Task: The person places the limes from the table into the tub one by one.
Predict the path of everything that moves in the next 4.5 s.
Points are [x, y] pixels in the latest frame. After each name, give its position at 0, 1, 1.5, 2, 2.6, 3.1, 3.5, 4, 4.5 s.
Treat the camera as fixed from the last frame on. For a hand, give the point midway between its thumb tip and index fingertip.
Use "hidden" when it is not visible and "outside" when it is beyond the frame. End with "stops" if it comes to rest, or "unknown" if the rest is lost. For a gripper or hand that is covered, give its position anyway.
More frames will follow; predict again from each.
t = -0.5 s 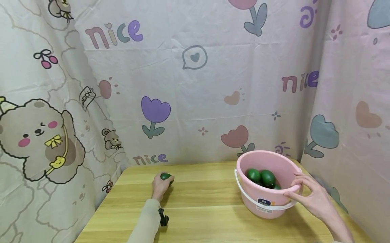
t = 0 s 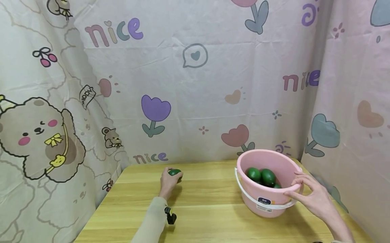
green lime: [174, 173] [191, 167] [200, 164] [209, 162] [222, 160] [233, 158] [242, 156] [247, 154] [271, 171]
left hand: [174, 173] [189, 166] [200, 163] [209, 162] [223, 160] [233, 158] [241, 156] [247, 154] [245, 155]

